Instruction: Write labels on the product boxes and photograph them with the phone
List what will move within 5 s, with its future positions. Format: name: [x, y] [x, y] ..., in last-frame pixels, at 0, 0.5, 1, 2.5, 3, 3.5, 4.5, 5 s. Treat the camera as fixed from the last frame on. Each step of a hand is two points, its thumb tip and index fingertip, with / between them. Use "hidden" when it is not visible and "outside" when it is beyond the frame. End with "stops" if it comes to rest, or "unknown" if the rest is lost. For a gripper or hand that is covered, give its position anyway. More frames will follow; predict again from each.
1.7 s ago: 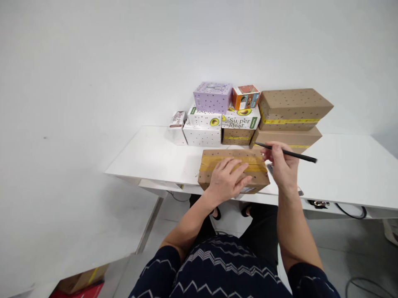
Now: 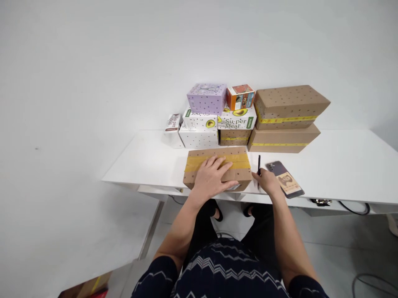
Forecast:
brown cardboard box with yellow tape and shipping label: [218, 169] [219, 168] [218, 169] hidden hidden [215, 171] [129, 149] [126, 133]
black pen: [259, 170] [248, 167] stops
smartphone: [285, 179] [284, 176] [285, 178] [226, 177] [230, 176] [262, 177] [285, 177] [285, 177]
right hand: [253, 171]/[258, 175] [271, 176]/[281, 169] [280, 182]/[287, 175] [238, 166]/[218, 165] [243, 166]/[219, 164] unknown

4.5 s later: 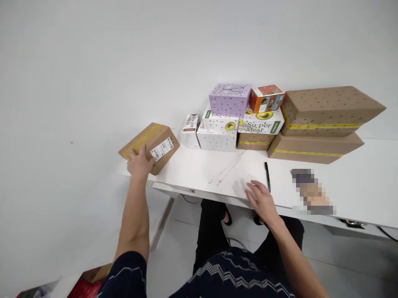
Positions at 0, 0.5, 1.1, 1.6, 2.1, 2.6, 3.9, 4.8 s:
brown cardboard box with yellow tape and shipping label: [150, 148] [147, 131] stops
black pen: [267, 176] [267, 176] [267, 176] [267, 176] [267, 176] [267, 176] [269, 175] [295, 168]
white chocolate Super Meal box: [190, 131] [190, 131] [192, 129] [190, 167] [240, 179] [239, 181] [243, 179] [254, 186]
left hand: [155, 155]/[142, 145] [150, 138]/[137, 126] [196, 129]/[192, 125] [179, 170]/[175, 163] [224, 185]/[224, 177] [227, 191]/[224, 185] [257, 211]/[258, 194] [264, 202]/[257, 191]
right hand: [249, 191]/[247, 184] [234, 186]/[233, 185] [235, 186]/[233, 186] [236, 187]/[234, 188] [261, 192]/[255, 185] [258, 199]/[254, 192] [269, 183]/[272, 178] [279, 165]/[277, 167]

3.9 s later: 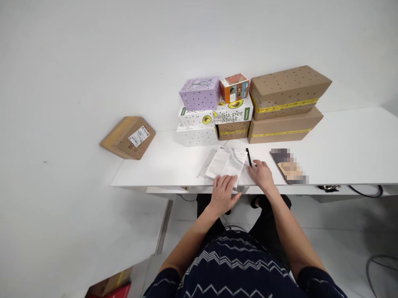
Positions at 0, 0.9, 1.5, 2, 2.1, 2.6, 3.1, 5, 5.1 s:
black pen: [249, 159] [264, 148] [248, 153] [245, 152] [246, 152] [255, 150] [255, 158] [257, 161] [257, 161]
smartphone: [288, 166] [288, 166] [288, 166] [288, 166] [288, 166] [288, 166] [288, 166] [234, 170] [232, 171]
white chocolate Super Meal box: [225, 167] [235, 171] [237, 171] [236, 170] [236, 170] [236, 170] [237, 170] hidden [237, 167]
left hand: [240, 193]/[239, 178] [243, 184]/[237, 176] [235, 167]/[237, 164] stops
right hand: [250, 167]/[253, 162] [251, 148]/[251, 150] [238, 153]/[237, 155] [236, 153]/[236, 156] [236, 153]/[236, 156] [245, 149]/[243, 153] [252, 164]/[257, 164] [242, 164]/[224, 164] [240, 164]/[222, 164]

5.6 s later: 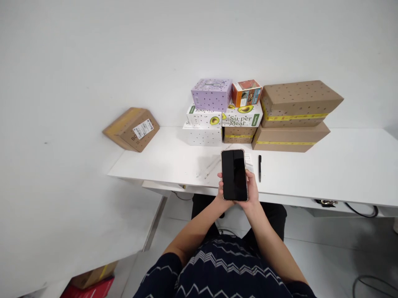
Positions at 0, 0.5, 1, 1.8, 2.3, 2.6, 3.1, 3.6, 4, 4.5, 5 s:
smartphone: [234, 175] [234, 175] [246, 174] [291, 171] [291, 174] [291, 175] stops
white chocolate Super Meal box: [239, 172] [239, 172] [234, 172] [210, 169] [163, 153] [158, 145] [145, 129] [148, 133] stops
purple dotted box: [212, 94] [212, 94] [212, 94] [212, 94] [212, 94] [212, 94] [212, 94] [212, 92] [206, 114] [230, 177] [228, 177]
left hand: [219, 190]/[221, 173] [224, 184]/[215, 173] [245, 176]/[244, 173] [222, 185]/[216, 170] [165, 164]/[144, 159] [166, 159]/[148, 150] [157, 132]/[139, 120] [227, 101]/[213, 85] [210, 130]/[195, 111] [229, 203]/[219, 174] [221, 191]/[212, 178]
right hand: [244, 169]/[225, 168] [243, 169]/[225, 167] [257, 169]/[240, 166] [284, 174]/[291, 169] [289, 173]/[296, 170] [275, 174]/[279, 169] [271, 183]/[272, 179] [274, 180]/[271, 180] [274, 181]/[271, 181] [276, 182]/[273, 181] [240, 185]/[241, 177]

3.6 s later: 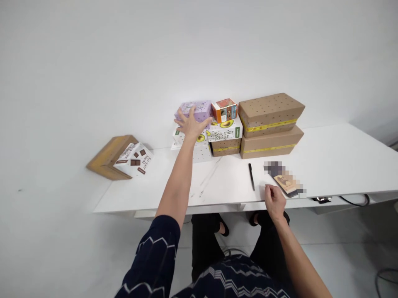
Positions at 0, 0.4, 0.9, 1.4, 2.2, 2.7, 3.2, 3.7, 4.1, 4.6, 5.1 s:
black pen: [251, 176] [251, 176] [251, 176] [251, 176] [251, 176] [251, 176] [251, 176] [251, 176] [251, 176] [252, 176] [244, 170]
purple dotted box: [195, 113] [191, 135] [224, 192] [223, 192] [221, 185] [221, 184] [221, 180] [227, 183] stops
left hand: [210, 119]/[195, 107] [196, 150]/[179, 134] [227, 220]/[213, 191] [217, 208]/[208, 195] [220, 203]/[207, 182] [205, 192]/[206, 180] [211, 190]/[206, 174] [216, 203]/[213, 189] [216, 198]/[215, 190] [223, 195]/[220, 185] [239, 190]/[238, 181]
right hand: [267, 187]/[266, 187] [267, 188]/[265, 188] [269, 188]/[267, 188] [235, 199]/[235, 189] [234, 198]/[234, 188] [241, 192]/[235, 189] [241, 187]/[234, 181] [244, 186]/[238, 180] [241, 185]/[237, 181] [251, 179]/[253, 184] [233, 167]/[231, 165]

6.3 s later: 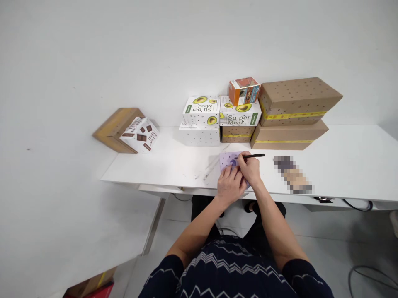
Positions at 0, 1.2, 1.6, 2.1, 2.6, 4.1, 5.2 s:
black pen: [251, 156] [256, 170] stops
smartphone: [292, 175] [290, 172] [276, 177] [226, 183] [232, 182] [253, 179] [295, 175]
purple dotted box: [234, 170] [236, 170] [235, 170] [239, 170] [239, 169] hidden [168, 145]
left hand: [244, 179]/[245, 170] [243, 180]/[243, 178] [242, 181]/[242, 178] [252, 182]/[256, 179] [233, 184]/[230, 172] unknown
right hand: [239, 155]/[239, 158] [282, 174]/[293, 169] [289, 177]/[269, 169] [236, 176]/[216, 176] [243, 177]/[223, 173] [264, 175]/[245, 169] [264, 175]/[263, 174]

